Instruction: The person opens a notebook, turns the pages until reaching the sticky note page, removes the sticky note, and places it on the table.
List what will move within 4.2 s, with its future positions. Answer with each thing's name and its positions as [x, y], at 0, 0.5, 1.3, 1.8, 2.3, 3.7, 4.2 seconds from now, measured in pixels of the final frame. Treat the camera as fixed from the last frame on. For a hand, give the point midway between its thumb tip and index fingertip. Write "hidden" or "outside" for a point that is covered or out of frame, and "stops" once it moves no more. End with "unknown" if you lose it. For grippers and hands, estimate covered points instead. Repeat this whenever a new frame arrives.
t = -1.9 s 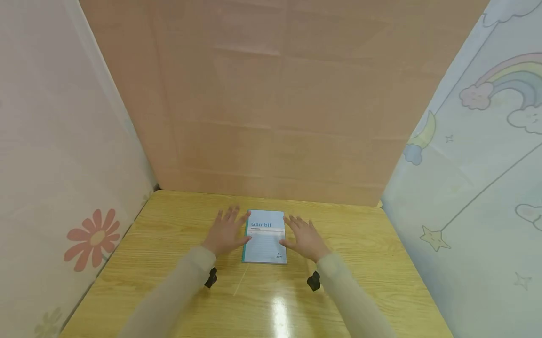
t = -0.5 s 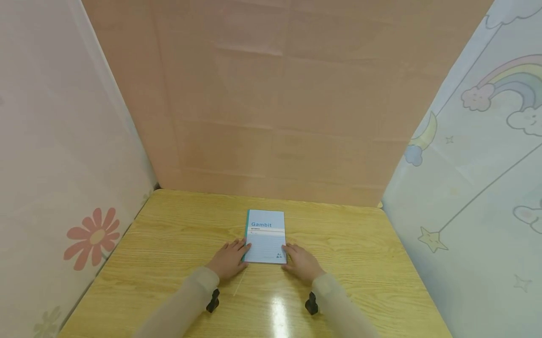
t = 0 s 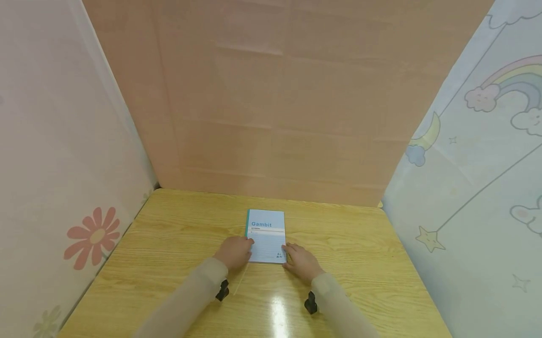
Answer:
left hand: [255, 252] [279, 258] [280, 263] [280, 263] [280, 263] [279, 249] [262, 241]

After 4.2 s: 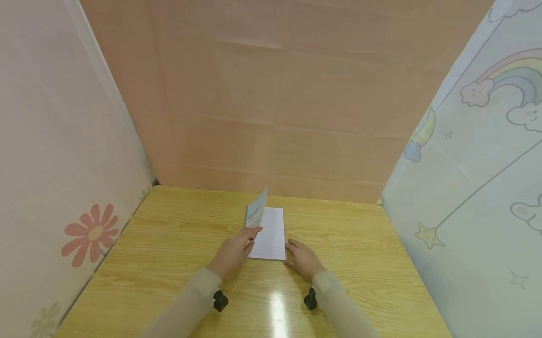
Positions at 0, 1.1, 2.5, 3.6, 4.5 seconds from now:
light blue notebook: [263, 231] [245, 230] stops
left hand: [261, 239] [211, 247] [216, 243] [274, 249] [274, 262]

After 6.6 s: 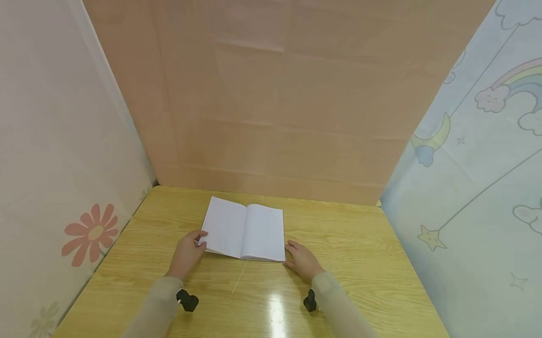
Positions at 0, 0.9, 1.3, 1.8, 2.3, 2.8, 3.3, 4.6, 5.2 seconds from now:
left hand: [208, 242] [204, 254] [203, 244] [231, 223] [270, 234] [276, 253] [275, 261] [271, 243] [254, 230]

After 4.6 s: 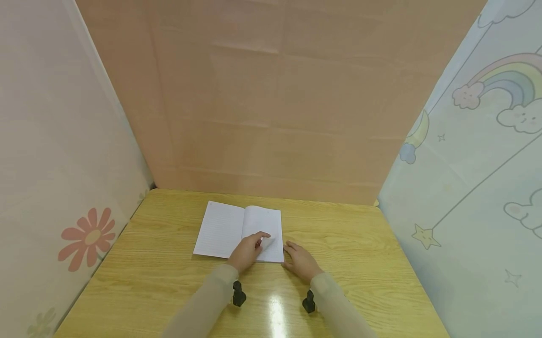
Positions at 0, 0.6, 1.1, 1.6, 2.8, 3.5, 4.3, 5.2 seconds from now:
left hand: [270, 245] [253, 232] [229, 232] [213, 240] [203, 256] [210, 240] [281, 258] [279, 263]

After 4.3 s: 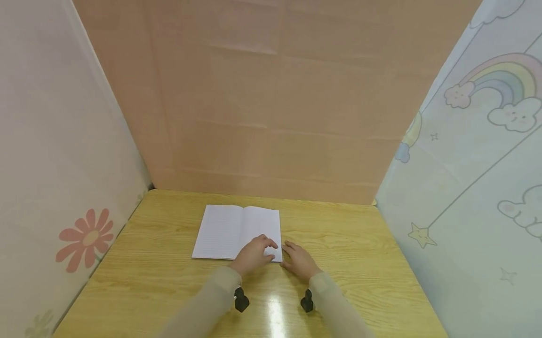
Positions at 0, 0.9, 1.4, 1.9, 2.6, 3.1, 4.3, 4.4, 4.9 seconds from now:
left hand: [279, 257] [277, 263] [276, 260] [276, 250] [266, 241] [240, 231] [198, 252] [199, 253] [201, 257]

